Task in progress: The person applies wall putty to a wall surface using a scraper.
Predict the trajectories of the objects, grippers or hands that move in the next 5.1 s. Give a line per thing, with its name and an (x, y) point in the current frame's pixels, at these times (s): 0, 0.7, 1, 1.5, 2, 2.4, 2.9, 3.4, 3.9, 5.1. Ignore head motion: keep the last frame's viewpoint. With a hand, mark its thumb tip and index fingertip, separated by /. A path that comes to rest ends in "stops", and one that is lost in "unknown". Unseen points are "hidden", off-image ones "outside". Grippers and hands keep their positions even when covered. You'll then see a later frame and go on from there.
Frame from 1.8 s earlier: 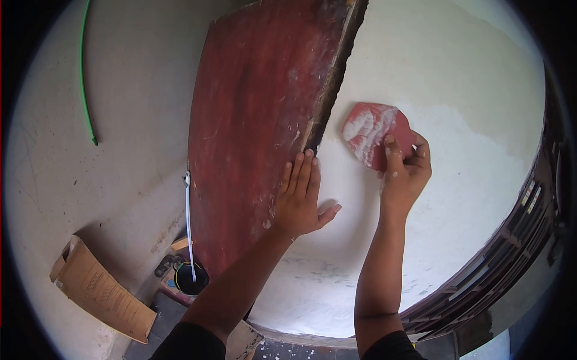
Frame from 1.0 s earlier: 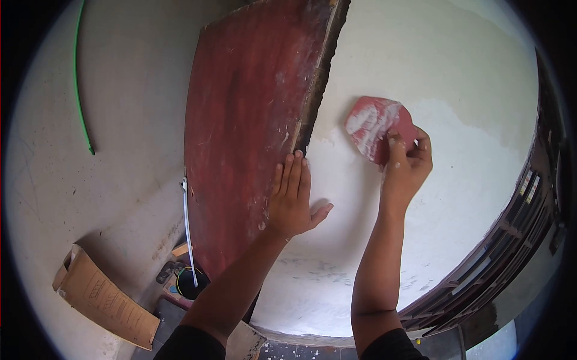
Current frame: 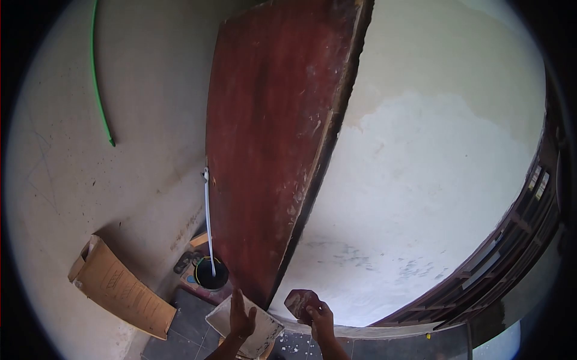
red plastic putty scraper: (301, 305) (261, 336) (254, 344) (249, 344) (248, 344) (247, 342) (250, 346) (250, 345) (264, 326) (376, 139)
left hand: (257, 308)/(238, 289) (223, 355)/(232, 358) (229, 354)/(238, 355) (230, 353)/(240, 353) (229, 354)/(240, 353) (230, 355)/(240, 354) (229, 355)/(240, 353) (229, 355)/(240, 353) (221, 354)/(231, 354) (356, 208)/(344, 165)
right hand: (307, 308)/(310, 301) (264, 335)/(266, 334) (256, 343)/(258, 341) (251, 342)/(253, 340) (249, 342)/(250, 339) (248, 340)/(248, 339) (252, 343)/(253, 341) (250, 342)/(249, 340) (269, 324)/(263, 320) (365, 167)/(368, 144)

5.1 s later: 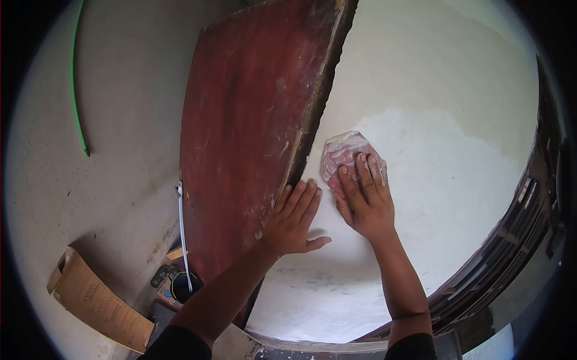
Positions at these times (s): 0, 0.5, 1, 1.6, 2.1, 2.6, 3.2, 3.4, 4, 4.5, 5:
red plastic putty scraper: (352, 162) (356, 162) (355, 162) (361, 160) (366, 164) (371, 174) (383, 134) (412, 144) (398, 144) (385, 141) (374, 137)
right hand: (339, 194)/(342, 168) (343, 196)/(346, 171) (344, 195)/(343, 172) (354, 192)/(352, 170) (359, 196)/(357, 174) (367, 203)/(366, 183) (394, 138)/(399, 132) (421, 144)/(422, 140) (410, 146)/(412, 142) (398, 146)/(401, 139) (388, 140)/(391, 132)

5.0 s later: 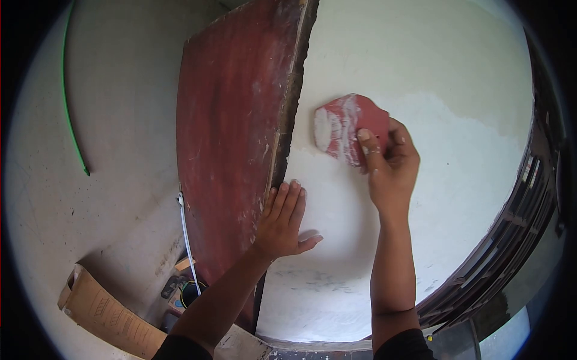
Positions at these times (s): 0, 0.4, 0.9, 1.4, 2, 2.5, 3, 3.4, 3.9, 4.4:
red plastic putty scraper: (351, 130) (390, 128) (397, 123) (366, 144) (404, 119) (418, 127) (396, 121) (384, 120) (386, 121) (414, 124)
right hand: (365, 130)/(370, 121) (409, 129)/(410, 125) (409, 149)/(410, 132) (368, 178)/(366, 150) (412, 128)/(415, 125) (432, 128)/(432, 127) (412, 126)/(411, 121) (407, 123)/(406, 120) (404, 125)/(408, 119) (430, 127)/(429, 123)

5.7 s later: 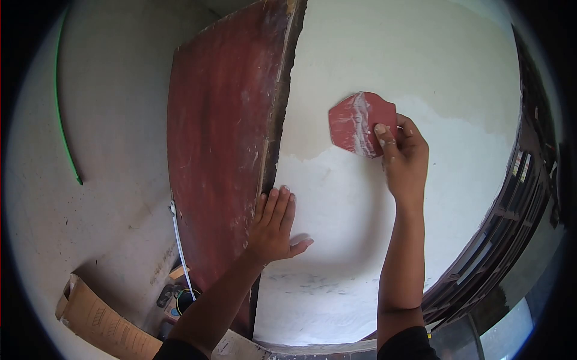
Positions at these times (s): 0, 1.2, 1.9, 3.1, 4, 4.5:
red plastic putty scraper: (362, 123) outside outside outside (291, 263) (379, 123)
left hand: (310, 236)/(291, 197) outside outside outside (213, 302)/(214, 286) (323, 216)/(303, 167)
right hand: (381, 123)/(381, 121) outside outside outside (321, 265)/(298, 255) (396, 149)/(396, 124)

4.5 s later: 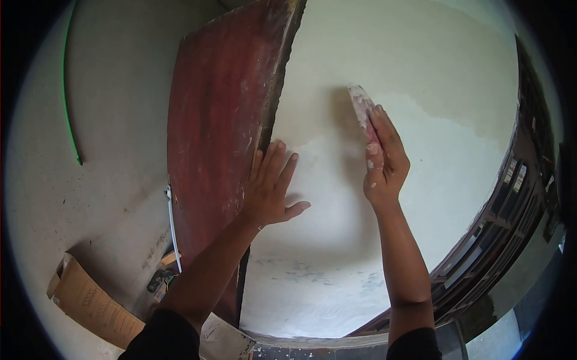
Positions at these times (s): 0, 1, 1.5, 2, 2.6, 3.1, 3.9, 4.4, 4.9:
red plastic putty scraper: (364, 115) (364, 127) (356, 111) (362, 123) (366, 121) (359, 118) (360, 116) (363, 118) (373, 139)
right hand: (378, 140)/(381, 117) (353, 157)/(359, 133) (347, 144)/(352, 119) (355, 154)/(358, 130) (357, 153)/(362, 128) (353, 151)/(355, 127) (353, 151)/(357, 127) (357, 151)/(360, 128) (365, 169)/(369, 146)

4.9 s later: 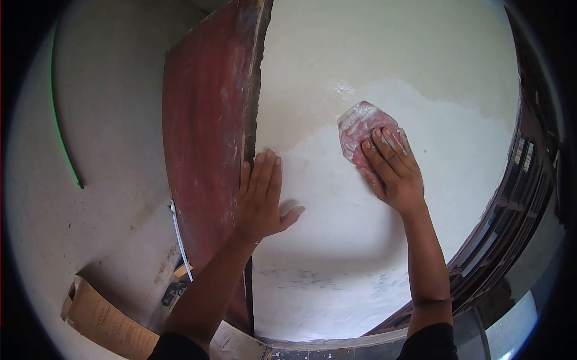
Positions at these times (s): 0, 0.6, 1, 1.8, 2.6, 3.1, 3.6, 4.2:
red plastic putty scraper: (369, 133) (354, 100) (362, 97) (348, 94) (354, 94) (394, 103) (380, 101) (385, 103)
right hand: (363, 167)/(365, 143) (368, 99)/(377, 94) (381, 94)/(389, 89) (365, 93)/(378, 86) (369, 93)/(382, 88) (407, 101)/(416, 99) (394, 100)/(403, 92) (399, 100)/(408, 94)

